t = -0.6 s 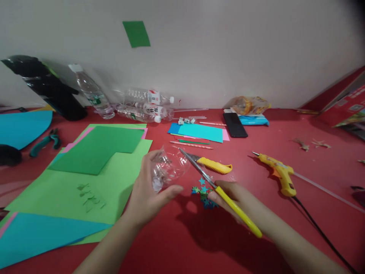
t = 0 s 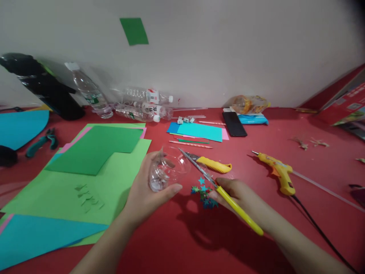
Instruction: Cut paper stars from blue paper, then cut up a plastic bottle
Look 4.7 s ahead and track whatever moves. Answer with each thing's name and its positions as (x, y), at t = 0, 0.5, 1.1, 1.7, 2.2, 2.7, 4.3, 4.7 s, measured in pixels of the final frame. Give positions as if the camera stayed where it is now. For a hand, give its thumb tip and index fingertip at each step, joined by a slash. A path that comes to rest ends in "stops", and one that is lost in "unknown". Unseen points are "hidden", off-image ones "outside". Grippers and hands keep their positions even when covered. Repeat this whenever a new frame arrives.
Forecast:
left hand: (180, 184)/(166, 157) (170, 182)/(166, 157) (169, 187)/(171, 164) (176, 188)/(168, 162) (178, 185)/(167, 161) (166, 187)/(165, 160) (181, 184)/(165, 156) unknown
right hand: (207, 193)/(218, 199) (208, 194)/(226, 199) (212, 195)/(226, 201) (213, 197)/(225, 201) (211, 195)/(225, 200) (210, 196)/(226, 200) (208, 191)/(223, 197) (210, 190)/(223, 198)

